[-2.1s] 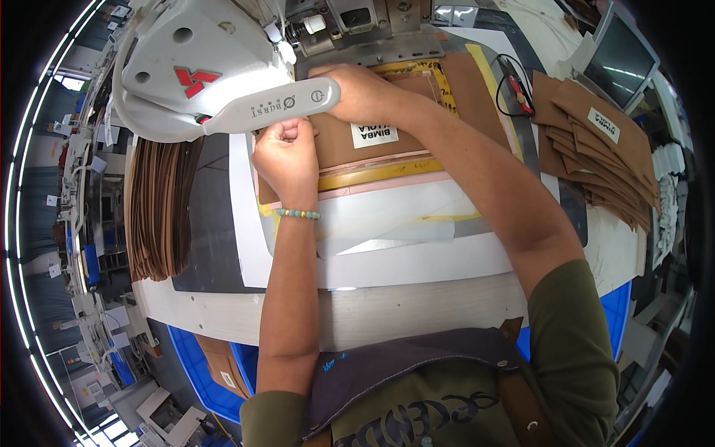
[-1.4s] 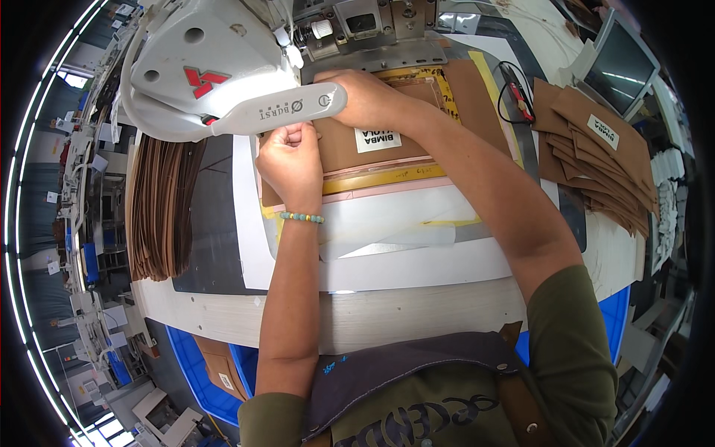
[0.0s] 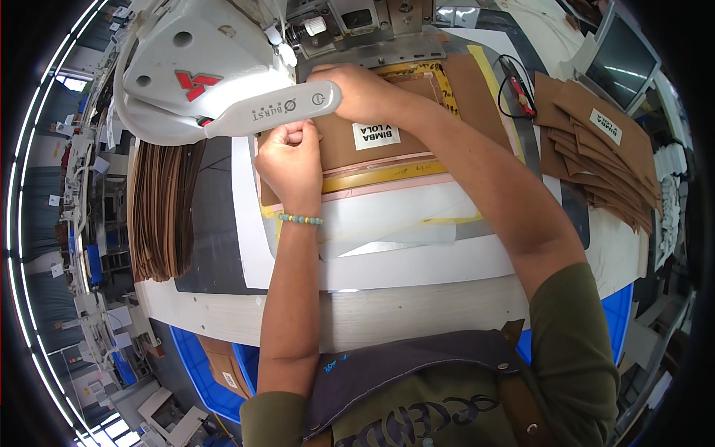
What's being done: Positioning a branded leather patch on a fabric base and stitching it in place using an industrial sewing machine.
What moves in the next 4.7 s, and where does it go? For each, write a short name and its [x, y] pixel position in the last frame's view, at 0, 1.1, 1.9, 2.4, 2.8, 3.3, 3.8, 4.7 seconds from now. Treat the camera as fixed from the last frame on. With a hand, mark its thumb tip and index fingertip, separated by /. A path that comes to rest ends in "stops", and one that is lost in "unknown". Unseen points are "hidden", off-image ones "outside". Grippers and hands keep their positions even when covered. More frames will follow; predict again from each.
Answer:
right hand: [316, 101]/[314, 96] [315, 102]/[312, 101] [317, 104]/[311, 100] [314, 112]/[315, 105] [313, 112]/[314, 106] [314, 111]/[313, 108] [311, 111]/[314, 108] [305, 114]/[302, 109]

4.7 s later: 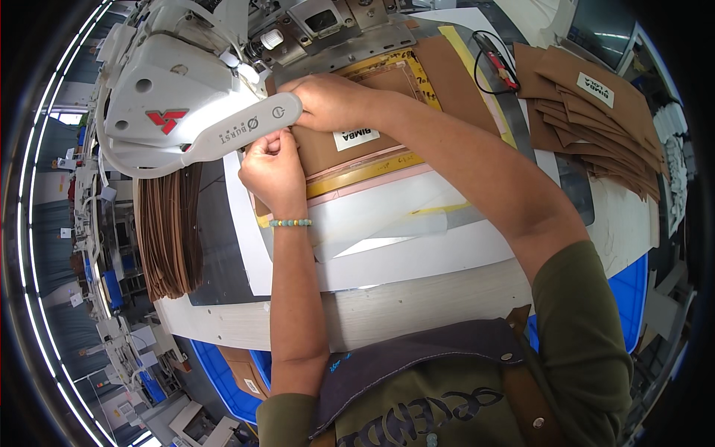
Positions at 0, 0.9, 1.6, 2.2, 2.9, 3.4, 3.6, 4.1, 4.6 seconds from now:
left hand: [285, 132]/[284, 134] [295, 150]/[289, 139] [282, 142]/[280, 137] [291, 138]/[287, 126] [281, 140]/[279, 133] stops
right hand: [285, 123]/[283, 118] [312, 108]/[319, 104] [313, 121]/[318, 115] [301, 131]/[303, 125] [316, 123]/[321, 114] [300, 130]/[302, 123] [298, 123]/[294, 115] [289, 114]/[292, 106] [293, 120]/[288, 108]

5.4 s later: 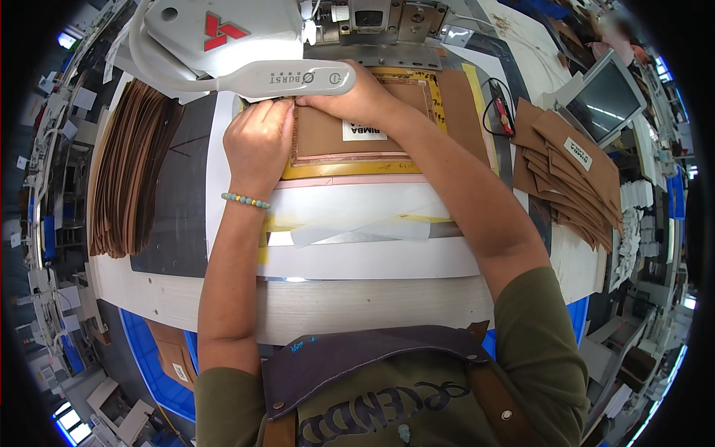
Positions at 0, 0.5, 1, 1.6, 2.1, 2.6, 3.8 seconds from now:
right hand: [300, 102]/[302, 89] [304, 106]/[304, 89] [305, 105]/[303, 88] [319, 99]/[320, 89] [586, 94]/[604, 117] [591, 139]/[610, 152] [302, 107]/[298, 101]

